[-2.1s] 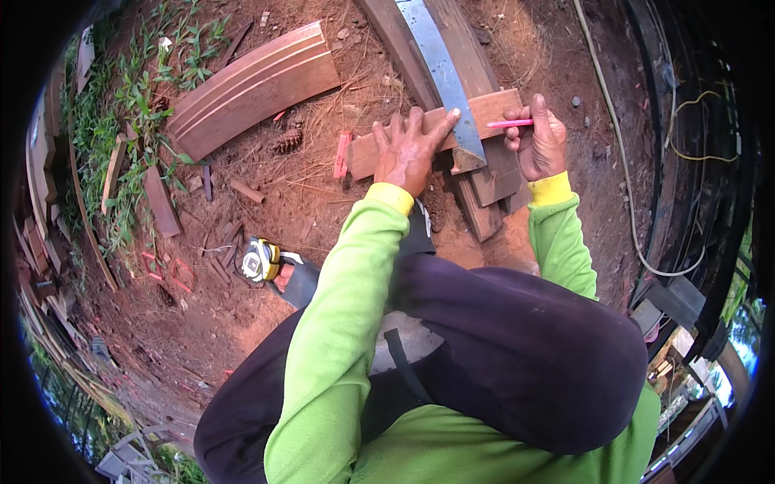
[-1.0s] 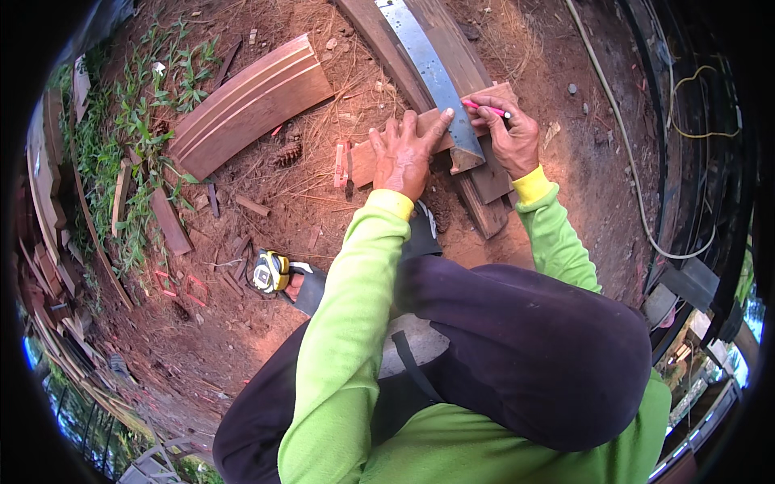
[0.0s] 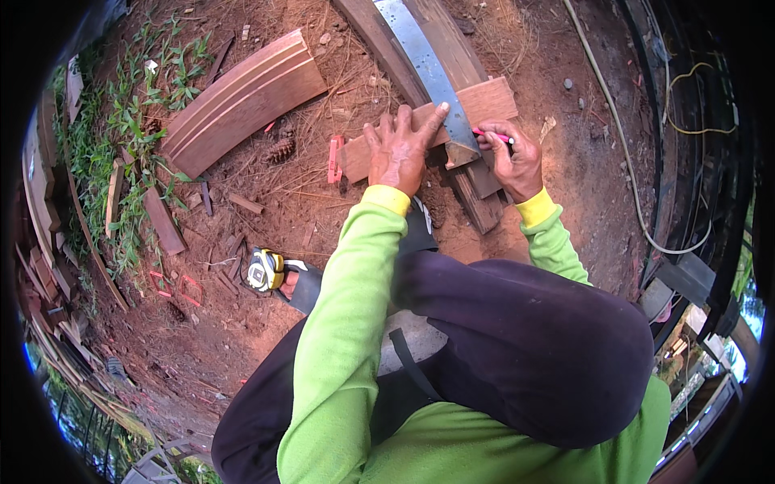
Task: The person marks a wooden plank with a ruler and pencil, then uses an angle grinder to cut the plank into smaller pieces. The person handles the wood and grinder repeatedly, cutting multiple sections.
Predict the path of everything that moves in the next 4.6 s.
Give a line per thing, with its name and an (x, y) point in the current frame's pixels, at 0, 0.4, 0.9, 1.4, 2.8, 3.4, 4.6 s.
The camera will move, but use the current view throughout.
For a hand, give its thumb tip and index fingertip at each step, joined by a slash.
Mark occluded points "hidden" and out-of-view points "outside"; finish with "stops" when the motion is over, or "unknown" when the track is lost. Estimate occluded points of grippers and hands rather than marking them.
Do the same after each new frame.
steel try square ruler: (434, 73) (432, 75) (432, 74) (431, 73) (432, 74) (433, 73) (455, 77)
pink pencil: (493, 136) (488, 108) (484, 94) (499, 128) (483, 95) (499, 145) (510, 168)
left hand: (410, 147)/(445, 107) (416, 151)/(445, 107) (420, 151)/(447, 106) (417, 143)/(447, 105) (419, 147)/(446, 106) (418, 150)/(447, 106) (413, 159)/(393, 124)
right hand: (490, 133)/(485, 128) (483, 104)/(478, 102) (479, 90)/(471, 88) (493, 120)/(488, 119) (476, 90)/(474, 91) (483, 140)/(490, 130) (490, 159)/(488, 162)

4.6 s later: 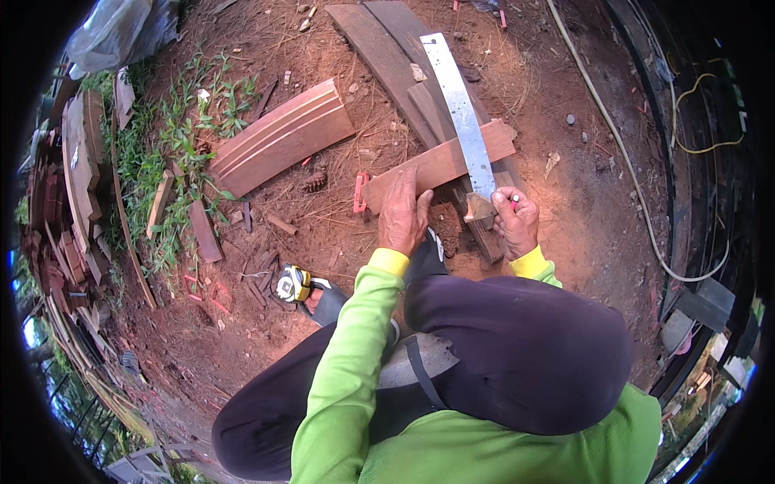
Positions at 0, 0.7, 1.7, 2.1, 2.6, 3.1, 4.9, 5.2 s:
steel try square ruler: (464, 121) (102, 326) (319, 370) (321, 392) stops
pink pencil: (513, 201) hidden hidden hidden hidden hidden (352, 396) (359, 380)
yellow tape measure: (292, 284) (292, 284) (292, 284) (292, 284) (324, 371) (349, 423) (362, 423) (362, 423)
left hand: (429, 193)/(412, 162) (135, 292)/(127, 288) (351, 384)/(336, 385) (323, 336)/(294, 333) (319, 266)/(284, 260) (361, 400)/(339, 416) (360, 396)/(355, 395) (366, 385)/(359, 384)
right hand: (495, 193)/(494, 196) (584, 156)/(575, 145) (633, 87)/(616, 70) (679, 74)/(652, 30) (589, 78)/(572, 57) (435, 95)/(408, 75) (340, 247)/(319, 211) (478, 157)/(434, 119)

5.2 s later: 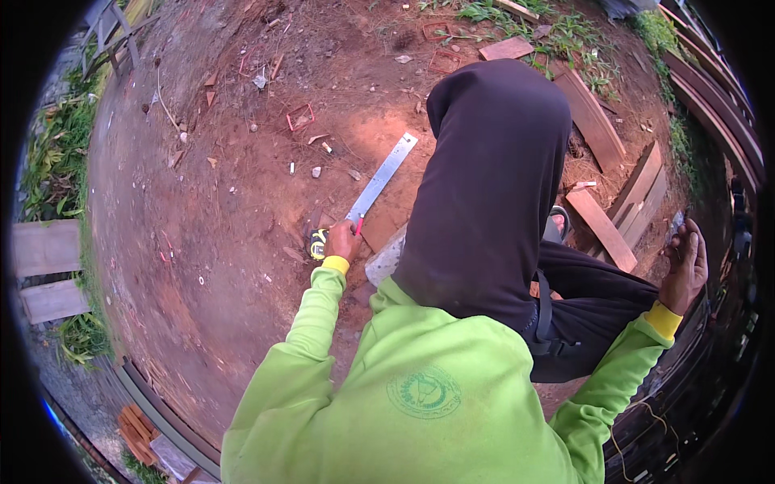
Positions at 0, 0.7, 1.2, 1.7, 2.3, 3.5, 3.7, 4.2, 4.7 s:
left hand: (357, 236)/(351, 228) (390, 87)/(402, 92) (595, 78)/(583, 79) (594, 133)/(588, 116) (639, 96)/(569, 90) (721, 291)/(694, 273) (734, 342)/(717, 330) (705, 332)/(695, 317) (718, 332)/(708, 327)
right hand: (693, 235)/(689, 220) (684, 283)/(683, 274) (659, 270)/(658, 253) (657, 250)/(657, 243) (557, 411)/(522, 414) (584, 474)/(563, 462) (596, 467)/(586, 457) (610, 456)/(603, 448) (648, 445)/(642, 443)

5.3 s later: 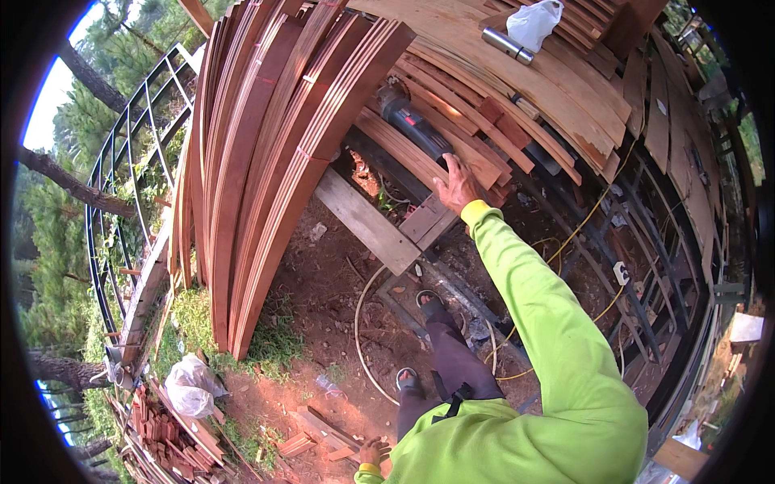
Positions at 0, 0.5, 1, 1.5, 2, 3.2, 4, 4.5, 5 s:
corded angle grinder: (411, 123) (399, 115) (462, 123) (610, 271) (461, 468) outside outside outside outside
left hand: (376, 443)/(378, 437) (397, 433)/(397, 429) (403, 437)/(402, 433) (391, 438)/(391, 432) (383, 467)/(390, 451) outside outside outside outside
right hand: (435, 180)/(445, 155) (409, 143)/(424, 123) (478, 151)/(491, 131) (602, 298)/(618, 283) (462, 471)/(470, 448) (519, 313)/(502, 320) unknown

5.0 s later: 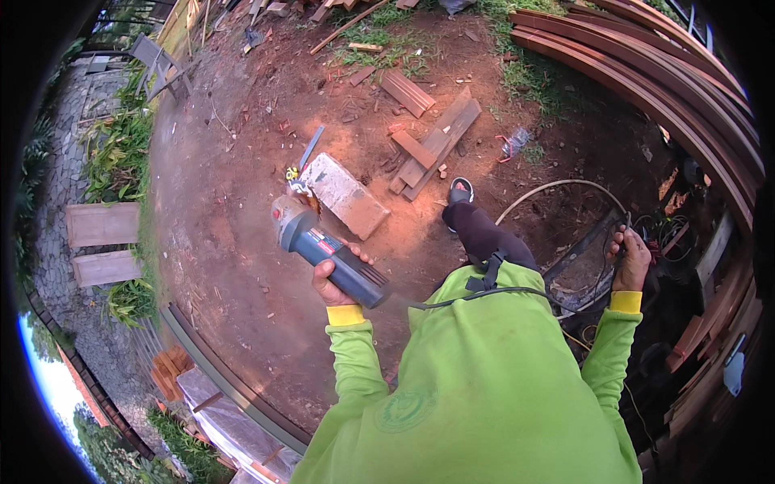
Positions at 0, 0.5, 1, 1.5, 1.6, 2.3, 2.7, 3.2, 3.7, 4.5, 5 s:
corded angle grinder: (323, 250) (321, 134) (432, 98) (401, 149) (402, 167) (413, 177) (415, 187) (436, 191) (459, 177) (434, 182) (436, 187)
left hand: (328, 264)/(343, 240) (330, 150)/(349, 140) (413, 137)/(423, 110) (328, 185)/(371, 134) (324, 171)/(355, 145) (293, 170)/(288, 175) (268, 157)/(260, 160) (323, 106)/(317, 106) (409, 139)/(415, 134) (410, 189)/(428, 188) (413, 194)/(427, 192)
right hand: (629, 229)/(622, 226) (599, 261)/(600, 261) (408, 98)/(444, 110) (384, 134)/(412, 156) (385, 154)/(413, 176) (398, 167)/(420, 186) (403, 180)/(425, 194) (426, 187)/(443, 194) (452, 174)/(465, 179) (441, 186)/(440, 180) (444, 192)/(440, 186)

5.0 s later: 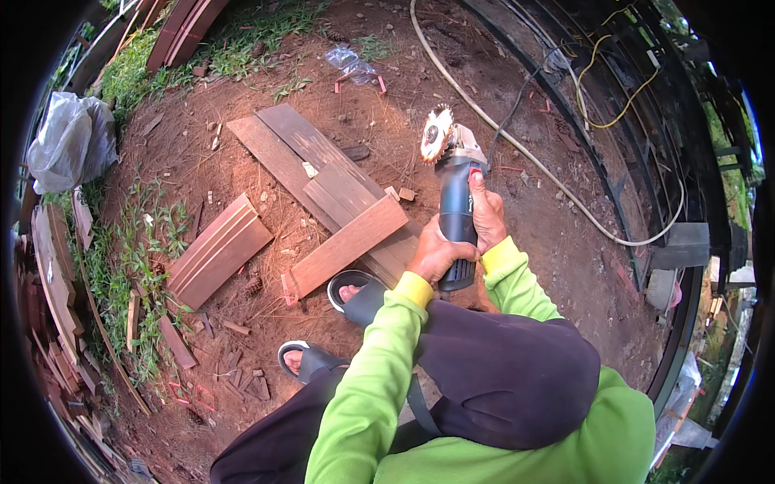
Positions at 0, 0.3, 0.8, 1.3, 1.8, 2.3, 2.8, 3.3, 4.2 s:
short reddish wooden plank: (349, 246) (349, 246) (349, 246) (349, 246) (349, 246) (349, 246) (359, 237) (361, 219) (361, 215)
corded angle grinder: (458, 196) (463, 196) (469, 196) (474, 200) (472, 203) (461, 200) (474, 187) (468, 202) (460, 210)
left hand: (476, 252)/(465, 220) (480, 252)/(471, 223) (483, 250)/(476, 225) (488, 252)/(481, 225) (484, 256)/(466, 229) (484, 264)/(446, 228) (341, 275)/(323, 235) (363, 249)/(341, 209) (369, 238)/(345, 202)
right hand: (479, 172)/(452, 189) (486, 173)/(461, 193) (496, 175)/(467, 193) (497, 174)/(472, 187) (494, 175)/(465, 191) (452, 197)/(452, 203) (463, 192)/(466, 190) (452, 212)/(466, 193) (454, 229)/(468, 200)

